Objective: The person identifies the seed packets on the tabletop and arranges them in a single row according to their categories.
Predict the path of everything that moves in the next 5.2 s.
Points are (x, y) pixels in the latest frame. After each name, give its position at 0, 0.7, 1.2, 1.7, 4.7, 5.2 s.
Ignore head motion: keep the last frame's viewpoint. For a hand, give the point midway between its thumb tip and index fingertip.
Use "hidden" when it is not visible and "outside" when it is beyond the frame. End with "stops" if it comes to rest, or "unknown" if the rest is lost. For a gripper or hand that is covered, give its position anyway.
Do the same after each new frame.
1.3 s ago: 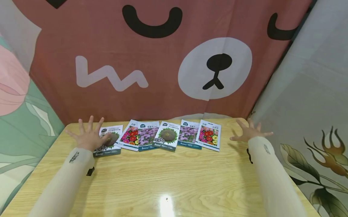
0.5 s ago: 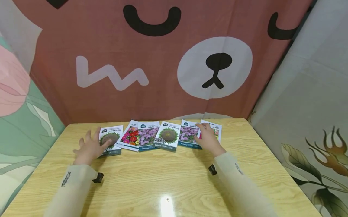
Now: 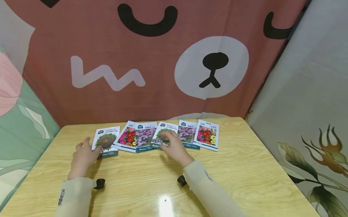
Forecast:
sunflower seed packet: (105, 142) (105, 142) (106, 142) (103, 143) (92, 177) (92, 177)
left hand: (94, 142) (94, 144) (93, 144) (86, 147) unknown
right hand: (162, 140) (128, 155) (120, 151) (118, 152) (106, 187) (105, 187)

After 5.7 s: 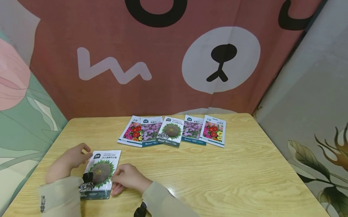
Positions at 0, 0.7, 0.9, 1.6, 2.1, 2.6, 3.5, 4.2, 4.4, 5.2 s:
sunflower seed packet: (171, 131) (171, 131) (171, 131) (171, 130) (171, 131) (170, 131) (164, 131) (153, 142) (150, 145) (144, 157)
left hand: (92, 153) (117, 134) (128, 132) (157, 132) (161, 133) (160, 132) (152, 134) (141, 143) (138, 146) (132, 155)
right hand: (111, 181) (139, 148) (153, 138) (180, 135) (181, 139) (182, 140) (177, 138) (167, 145) (166, 144) (159, 154)

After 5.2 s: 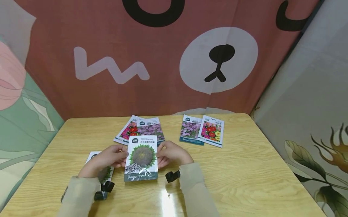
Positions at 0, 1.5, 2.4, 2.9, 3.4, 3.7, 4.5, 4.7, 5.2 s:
sunflower seed packet: (142, 157) (129, 173) stops
left hand: (130, 155) (116, 170) (117, 167) (120, 163) (128, 149) (133, 143) (143, 137) stops
right hand: (157, 155) (145, 169) (145, 169) (144, 168) (151, 155) (159, 143) (167, 135) stops

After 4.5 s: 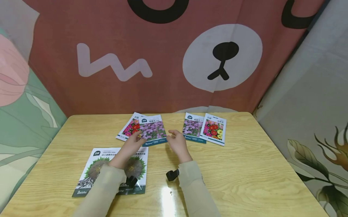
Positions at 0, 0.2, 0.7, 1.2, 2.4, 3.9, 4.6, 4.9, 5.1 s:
purple flower seed packet: (153, 130) (153, 130) (155, 130) (155, 130) (161, 143) (164, 165) (163, 167) stops
left hand: (145, 134) (146, 134) (145, 133) (143, 132) (149, 143) (150, 166) stops
right hand: (169, 133) (168, 134) (169, 136) (169, 138) (175, 137) (175, 145) stops

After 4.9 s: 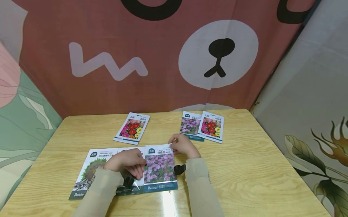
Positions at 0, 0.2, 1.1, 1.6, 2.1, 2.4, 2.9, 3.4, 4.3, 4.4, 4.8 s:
purple flower seed packet: (190, 125) (190, 125) (190, 125) (190, 125) (190, 125) (190, 125) (191, 126) (188, 127) (180, 129) (180, 129) (180, 135)
left hand: (146, 168) (147, 167) (149, 162) (161, 150) (174, 134) (177, 132) (181, 133) (179, 133) (171, 135) (171, 136) (171, 142)
right hand: (171, 145) (171, 146) (172, 146) (178, 138) (194, 131) (201, 132) (203, 134) (202, 136) (195, 136) stops

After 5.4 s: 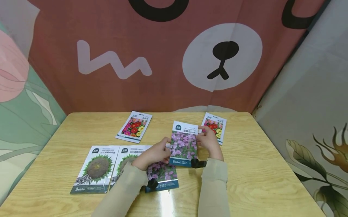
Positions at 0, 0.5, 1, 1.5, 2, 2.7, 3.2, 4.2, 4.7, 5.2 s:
purple flower seed packet: (184, 145) (185, 152) (185, 154) (187, 159) (187, 163) (187, 164) (186, 165) (180, 166) stops
left hand: (173, 149) (174, 153) (174, 155) (176, 160) (175, 164) (175, 165) (174, 165) (147, 126) (123, 125) (118, 129)
right hand: (199, 131) (198, 135) (197, 142) (199, 147) (200, 150) (200, 151) (199, 150) (189, 134) (173, 130) (159, 127)

